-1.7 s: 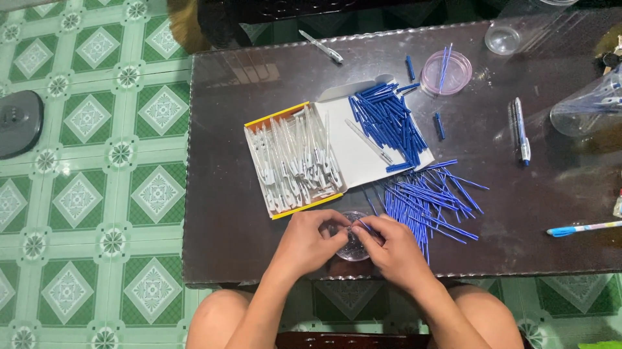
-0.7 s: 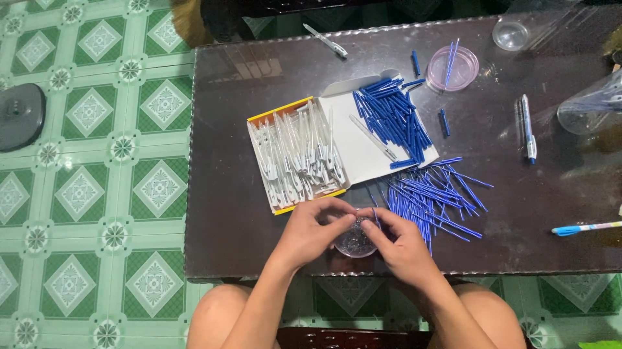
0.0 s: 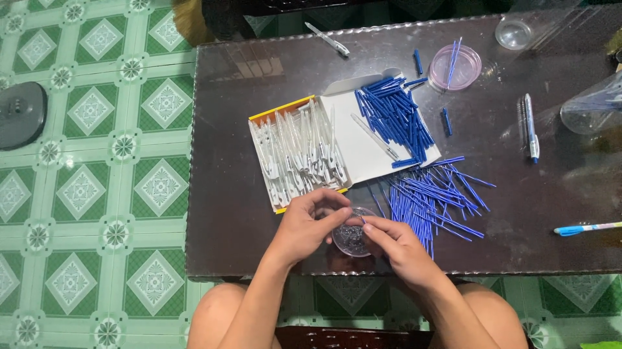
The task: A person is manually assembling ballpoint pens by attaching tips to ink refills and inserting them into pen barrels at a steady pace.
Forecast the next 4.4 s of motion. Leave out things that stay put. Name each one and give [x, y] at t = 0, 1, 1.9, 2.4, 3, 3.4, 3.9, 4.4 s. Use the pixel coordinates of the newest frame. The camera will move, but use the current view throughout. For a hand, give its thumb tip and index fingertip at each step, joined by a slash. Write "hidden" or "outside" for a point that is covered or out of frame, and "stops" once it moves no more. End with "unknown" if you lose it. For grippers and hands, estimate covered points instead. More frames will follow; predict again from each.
clear pen barrel with white clip: hidden hidden [328, 199] [330, 201] [325, 188] [294, 172] [287, 169] [289, 172]
blue ink refill: [362, 220] [363, 224] [354, 221] [355, 225] [361, 220] [341, 197] stops
left hand: [349, 210]/[349, 207] [319, 166]/[299, 152] [336, 205]/[335, 200] [343, 211]/[338, 209] [341, 206]/[340, 194] [318, 182]/[318, 177] [312, 179]/[308, 174] [312, 182]/[309, 175]
right hand: [365, 227]/[345, 221] [362, 223]/[344, 231] [357, 226]/[356, 231] [359, 225]/[361, 229] [399, 187]/[395, 188] [432, 138]/[438, 140] [375, 224]/[373, 218] [372, 228]/[369, 221]

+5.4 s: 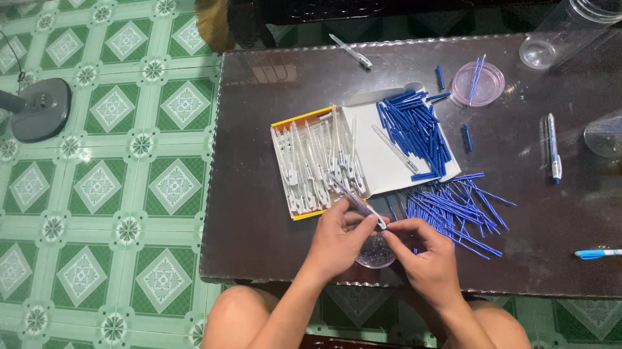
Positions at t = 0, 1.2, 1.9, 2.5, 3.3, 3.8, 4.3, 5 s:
clear pen barrel with white clip: [358, 202] [547, 151] stops
blue ink refill: hidden hidden hidden hidden [438, 217] [392, 241] [386, 236] [386, 234]
left hand: [377, 216]/[374, 215] [360, 203]/[361, 198] [365, 219]/[369, 216] [370, 243]/[367, 239] [366, 241]/[370, 233] [358, 213]/[362, 209] [359, 212]/[359, 208] [375, 227]/[375, 226]
right hand: [387, 237]/[388, 229] [546, 200]/[553, 184] [464, 217]/[464, 207] [459, 224]/[465, 226] [446, 227]/[435, 210] [404, 250]/[391, 245] [400, 248]/[388, 244] [397, 246]/[386, 236]

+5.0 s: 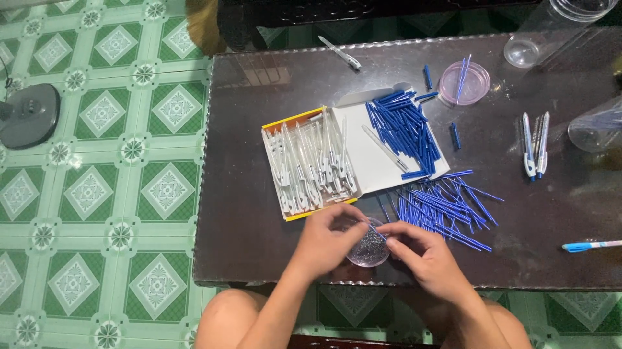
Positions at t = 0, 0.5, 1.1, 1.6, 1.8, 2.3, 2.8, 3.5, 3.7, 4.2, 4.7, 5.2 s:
clear pen barrel with white clip: hidden hidden [337, 206] [345, 208] [350, 210] [282, 182] [294, 178] [328, 193] [342, 203] [340, 200] [475, 191] [518, 160]
blue ink refill: [377, 232] [388, 226] [379, 234] [375, 234] [382, 233] [324, 193] [336, 194] [357, 212] hidden hidden hidden hidden
left hand: [366, 225]/[366, 224] [326, 191]/[307, 187] [348, 211]/[345, 213] [365, 220]/[357, 216] [379, 234]/[370, 223] [307, 185]/[294, 180] [324, 186]/[315, 183] [341, 199]/[332, 196] [361, 210]/[353, 205] [365, 211]/[351, 212] [372, 223]/[373, 206] [351, 205]/[353, 199]
right hand: [388, 243]/[377, 234] [395, 232]/[393, 236] [381, 239]/[379, 240] [380, 240]/[378, 241] [387, 235]/[388, 237] [455, 164]/[457, 159] [411, 188]/[411, 181] [379, 231]/[377, 227] [372, 232]/[373, 224] [376, 230]/[377, 228] [475, 196]/[465, 201] [531, 188]/[532, 183]

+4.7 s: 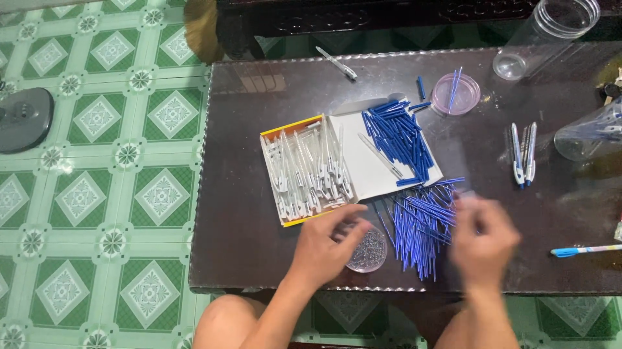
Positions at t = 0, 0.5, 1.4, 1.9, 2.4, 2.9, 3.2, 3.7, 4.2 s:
clear pen barrel with white clip: [466, 197] [506, 167] stops
clear pen barrel with white clip: hidden hidden hidden hidden hidden hidden [298, 188] [331, 216] [361, 238]
blue ink refill: hidden hidden hidden [372, 244] [371, 244] [380, 240] [380, 239] [378, 239] [396, 255]
left hand: [368, 227]/[369, 212] [347, 211]/[350, 205] [368, 245]/[368, 242] [350, 243]/[355, 240] [352, 245]/[357, 243] [318, 199]/[302, 194] [307, 202]/[294, 184] [352, 230]/[354, 222] [390, 259]/[389, 254]
right hand: [466, 202]/[457, 206] [519, 195]/[521, 190] [437, 233]/[438, 235] [385, 249]/[382, 248] [384, 250]/[381, 249] [387, 246]/[384, 245] [389, 246]/[386, 245] [386, 247]/[384, 245] [386, 252]/[383, 249]

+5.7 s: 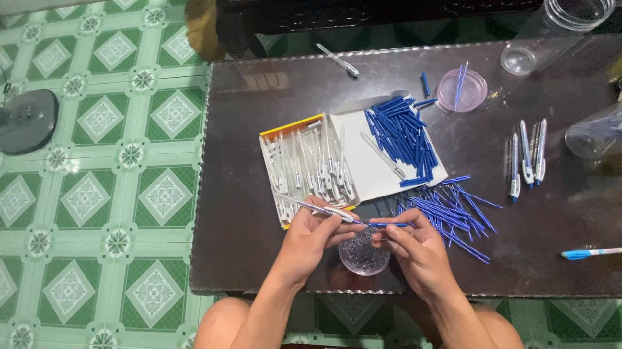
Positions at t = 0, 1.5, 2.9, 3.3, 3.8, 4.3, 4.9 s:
clear pen barrel with white clip: [316, 207] [333, 215] [549, 168] stops
dark blue pen plunger: [389, 225] [374, 231] hidden hidden hidden hidden hidden
left hand: [340, 213]/[331, 213] [358, 226]/[356, 223] [365, 250]/[360, 242] [353, 245]/[359, 240] [348, 222]/[356, 205] [345, 218]/[349, 212] [379, 238]/[376, 235]
right hand: [389, 229]/[394, 226] [377, 232]/[374, 234] [416, 218]/[419, 219] [427, 230]/[426, 226] [395, 248]/[381, 241] [383, 250]/[371, 243] [383, 242]/[378, 231]

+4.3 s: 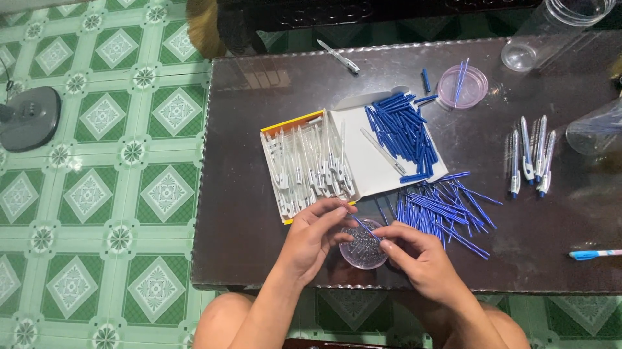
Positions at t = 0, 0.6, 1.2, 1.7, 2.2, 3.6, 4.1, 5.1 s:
clear pen barrel with white clip: hidden hidden [307, 187] [328, 202] [345, 207] [306, 181] [310, 183] [349, 202]
blue ink refill: [365, 227] [375, 225] [391, 226] [375, 225] [383, 231] [361, 208] [363, 211] hidden
left hand: [345, 213]/[349, 207] [379, 232]/[376, 230] [313, 200]/[304, 195] [344, 214]/[346, 210] [365, 222]/[364, 216] [326, 191]/[324, 189] [328, 194]/[328, 190] [364, 218]/[364, 216]
right hand: [383, 244]/[371, 237] [383, 236]/[378, 226] [398, 226]/[392, 221] [387, 232]/[380, 230] [388, 231]/[383, 231] [391, 230]/[384, 226] [390, 233]/[384, 227] [384, 233]/[383, 234]

